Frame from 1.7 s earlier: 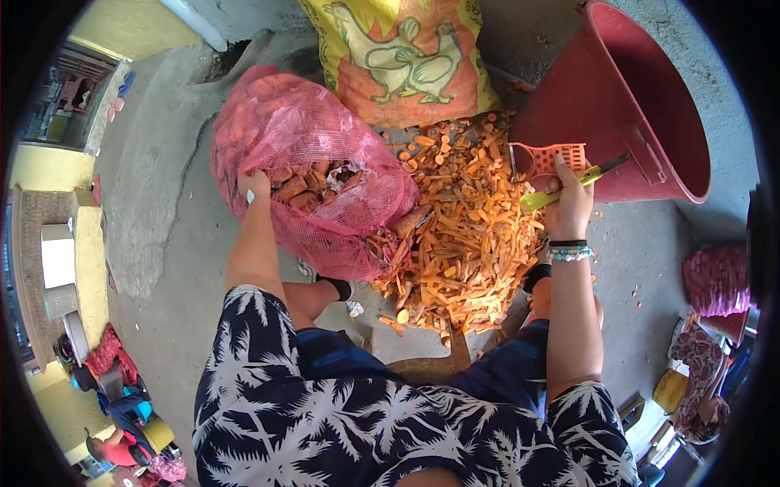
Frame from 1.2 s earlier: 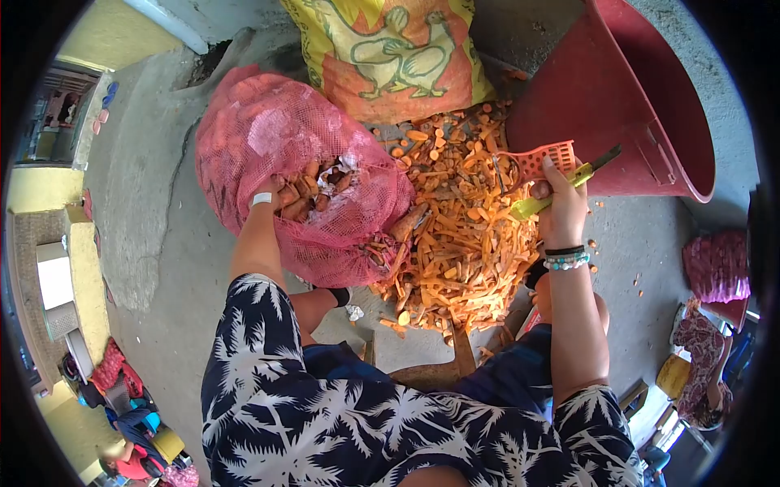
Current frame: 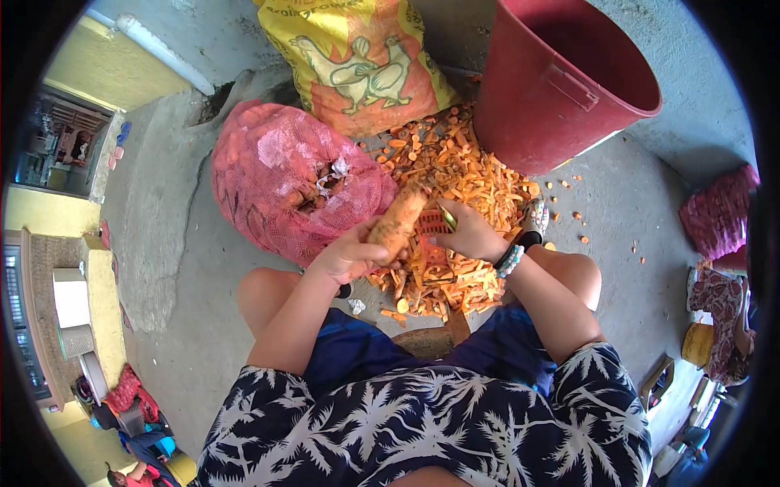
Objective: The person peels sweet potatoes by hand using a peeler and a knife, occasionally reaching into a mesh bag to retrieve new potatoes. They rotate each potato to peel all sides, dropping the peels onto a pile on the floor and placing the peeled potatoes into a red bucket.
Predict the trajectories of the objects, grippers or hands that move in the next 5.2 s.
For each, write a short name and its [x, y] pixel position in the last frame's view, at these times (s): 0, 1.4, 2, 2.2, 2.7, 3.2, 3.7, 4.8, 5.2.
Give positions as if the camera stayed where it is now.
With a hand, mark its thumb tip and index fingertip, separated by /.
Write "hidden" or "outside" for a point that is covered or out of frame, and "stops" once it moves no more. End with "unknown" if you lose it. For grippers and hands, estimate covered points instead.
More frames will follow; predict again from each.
orange plastic peeler: [430, 231] [442, 217] [459, 244] [436, 235] [415, 230] [437, 208] [432, 217] [438, 235] [467, 240]
green-handled knife: [447, 218] [444, 193] [440, 214] [443, 208] [437, 213] [437, 191] [427, 195] [424, 205] [439, 222]
large sweet potato: [397, 223] [401, 191] [368, 164] [378, 169] [396, 166] [387, 195] [392, 192] [395, 202] [395, 203]
left hand: [385, 250]/[402, 224] [388, 211]/[386, 182] [372, 170]/[379, 159] [375, 166]/[376, 156] [386, 175]/[388, 167] [406, 210]/[402, 192] [412, 211]/[404, 194] [407, 220]/[394, 201] [411, 228]/[398, 197]
right hand: [433, 240]/[430, 210] [449, 212]/[436, 189] [450, 232]/[444, 215] [434, 228]/[434, 214] [416, 227]/[417, 220] [445, 202]/[436, 190] [434, 206]/[432, 196] [427, 214]/[419, 200] [447, 224]/[453, 216]

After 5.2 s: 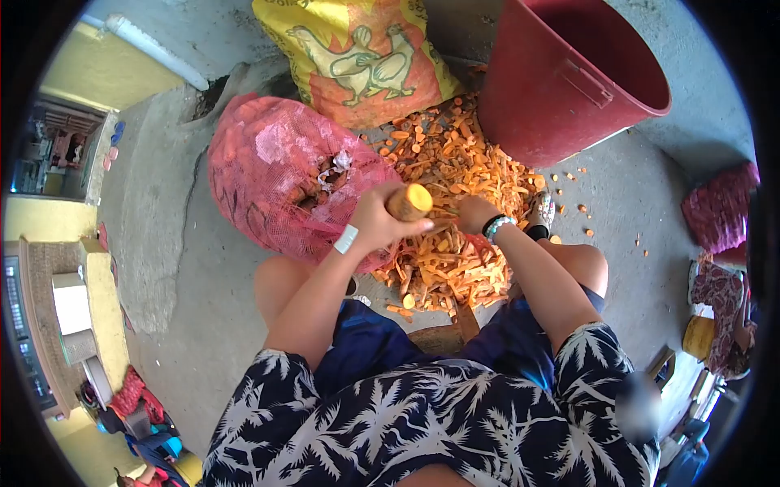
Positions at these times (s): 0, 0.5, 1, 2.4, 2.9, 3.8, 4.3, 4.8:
orange plastic peeler: [478, 237] [500, 163] [438, 189] [492, 120] [444, 172] [446, 170] [449, 173] [485, 128]
green-handled knife: [448, 219] [522, 164] [482, 195] [517, 128] [480, 174] [480, 170] [488, 179] [512, 136]
large sweet potato: [408, 203] [385, 172] [386, 190] [424, 205] [398, 174] [409, 182] [405, 184] [425, 209]
left hand: [426, 230]/[410, 196] [372, 179]/[385, 175] [373, 173]/[402, 172] [407, 180]/[430, 188] [379, 166]/[408, 165] [385, 168]/[415, 173] [386, 169]/[410, 171] [406, 178]/[429, 194]
right hand: [458, 221]/[463, 213] [498, 162]/[502, 147] [441, 192]/[459, 175] [481, 124]/[501, 112] [439, 177]/[464, 150] [444, 176]/[466, 147] [450, 171]/[477, 151] [478, 135]/[499, 118]

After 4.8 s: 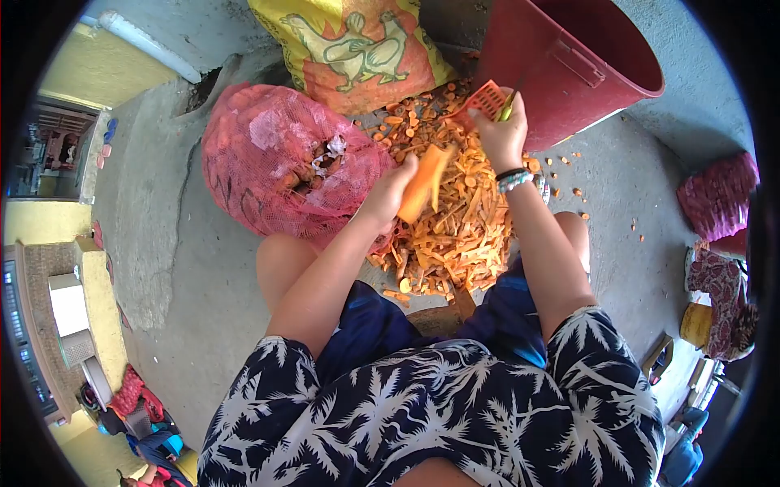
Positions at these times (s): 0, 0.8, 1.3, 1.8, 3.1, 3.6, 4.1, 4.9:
orange plastic peeler: [479, 103] [439, 149] [443, 140] [458, 119] [449, 131] [455, 136] [454, 119] [442, 131]
green-handled knife: [506, 111] [475, 154] [478, 146] [489, 123] [483, 133] [489, 144] [487, 120] [476, 130]
large sweet potato: [420, 184] [393, 160] [397, 165] [413, 175] [404, 172] [390, 166] [413, 178] [410, 167]
left hand: [401, 152]/[424, 169] [368, 150]/[402, 149] [380, 149]/[401, 152] [373, 144]/[416, 151] [371, 139]/[411, 148] [373, 148]/[396, 153] [395, 154]/[416, 158] [393, 152]/[413, 154]
right hand: [472, 110]/[493, 94] [437, 154]/[460, 128] [439, 143]/[464, 120] [453, 123]/[472, 99] [447, 132]/[465, 109] [452, 134]/[477, 118] [453, 121]/[471, 101] [441, 133]/[459, 104]

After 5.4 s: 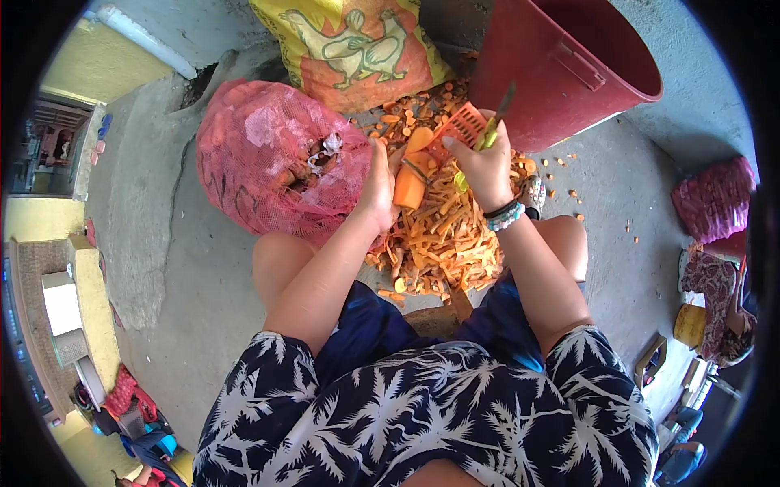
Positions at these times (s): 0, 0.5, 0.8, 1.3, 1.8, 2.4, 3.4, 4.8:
orange plastic peeler: [452, 134] [467, 125] [506, 102] [478, 110] [444, 130] [454, 131] [493, 108] [438, 143]
green-handled knife: [487, 135] [503, 133] [534, 115] [511, 117] [476, 127] [485, 132] [529, 120] [476, 140]
large sweet potato: [413, 168] [406, 167] [419, 182] [414, 171] [415, 172] [413, 173] [410, 178] [397, 167]
left hand: [379, 141]/[414, 149] [385, 145]/[413, 161] [404, 158]/[427, 174] [396, 148]/[417, 159] [429, 205]/[428, 161] [425, 204]/[421, 163] [411, 165]/[423, 165] [383, 154]/[405, 154]
right hand: [449, 136]/[469, 117] [465, 126]/[486, 111] [499, 100]/[521, 95] [474, 114]/[497, 101] [442, 135]/[457, 110] [457, 127]/[477, 111] [498, 103]/[512, 99] [435, 145]/[452, 119]

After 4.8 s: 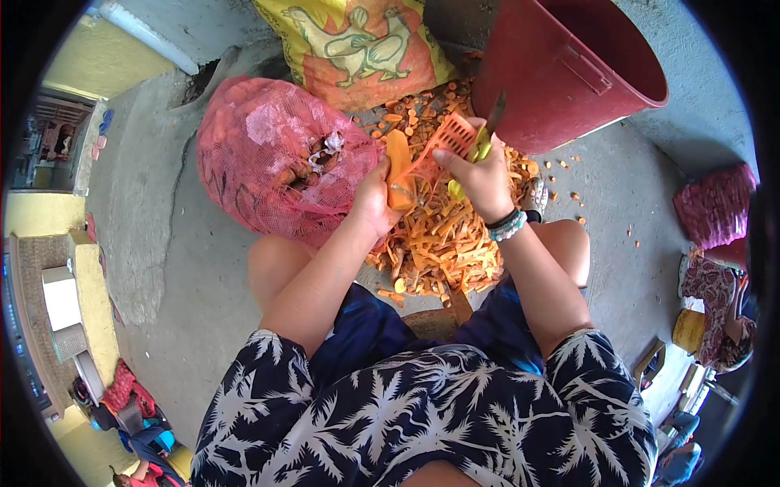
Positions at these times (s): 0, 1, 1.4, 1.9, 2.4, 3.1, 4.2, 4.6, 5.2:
orange plastic peeler: [441, 146] [514, 102] [515, 103] [558, 97] [564, 101] [515, 89] [479, 123] [476, 151] [443, 180]
green-handled knife: [480, 144] [551, 117] [545, 116] [585, 124] [577, 133] [536, 114] [509, 119] [492, 140] [456, 168]
large sweet potato: [399, 169] [412, 182] [422, 185] [395, 193] [457, 59] hidden hidden hidden hidden
smaller sweet potato: hidden hidden hidden hidden hidden hidden [384, 200] [379, 239] [400, 151]
left hand: [384, 155]/[407, 156] [399, 157]/[424, 174] [408, 176]/[432, 181] [389, 186]/[387, 168] [456, 68]/[453, 69] [304, 176]/[304, 179] [378, 197]/[386, 201] [372, 248]/[362, 233] [403, 182]/[391, 160]
right hand: [438, 149]/[455, 122] [512, 99]/[534, 93] [513, 101]/[534, 99] [567, 95]/[577, 102] [572, 103]/[578, 106] [523, 89]/[526, 91] [482, 125]/[486, 108] [476, 158]/[479, 124] [446, 188]/[444, 158]

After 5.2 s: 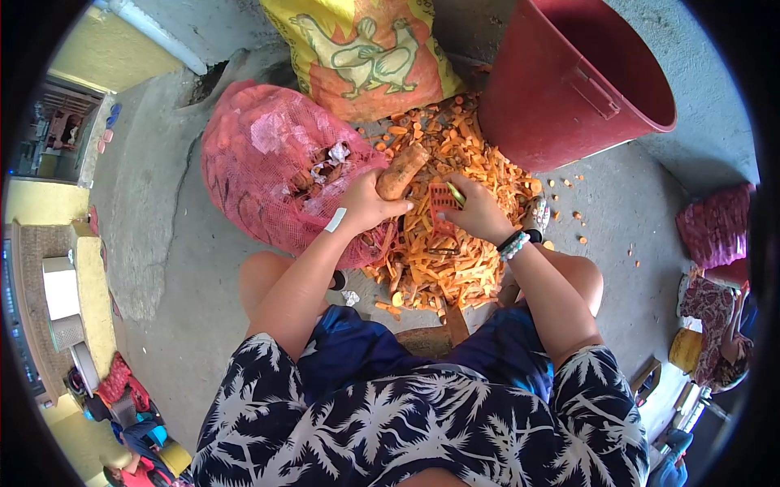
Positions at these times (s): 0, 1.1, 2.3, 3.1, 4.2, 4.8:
orange plastic peeler: [442, 205] [459, 254] [415, 233] [445, 195] [439, 211] [440, 215]
green-handled knife: [456, 194] [440, 219] [441, 228] [453, 178] [436, 186] [435, 182]
left hand: [403, 205]/[392, 181] [415, 196]/[403, 171] [384, 165]/[394, 165] [418, 206]/[412, 182] [429, 184]/[414, 180] [428, 184]/[409, 185]
right hand: [445, 213]/[445, 182] [452, 238]/[443, 219] [414, 232]/[419, 232] [446, 192]/[451, 185] [440, 200]/[433, 188] [437, 203]/[434, 191]

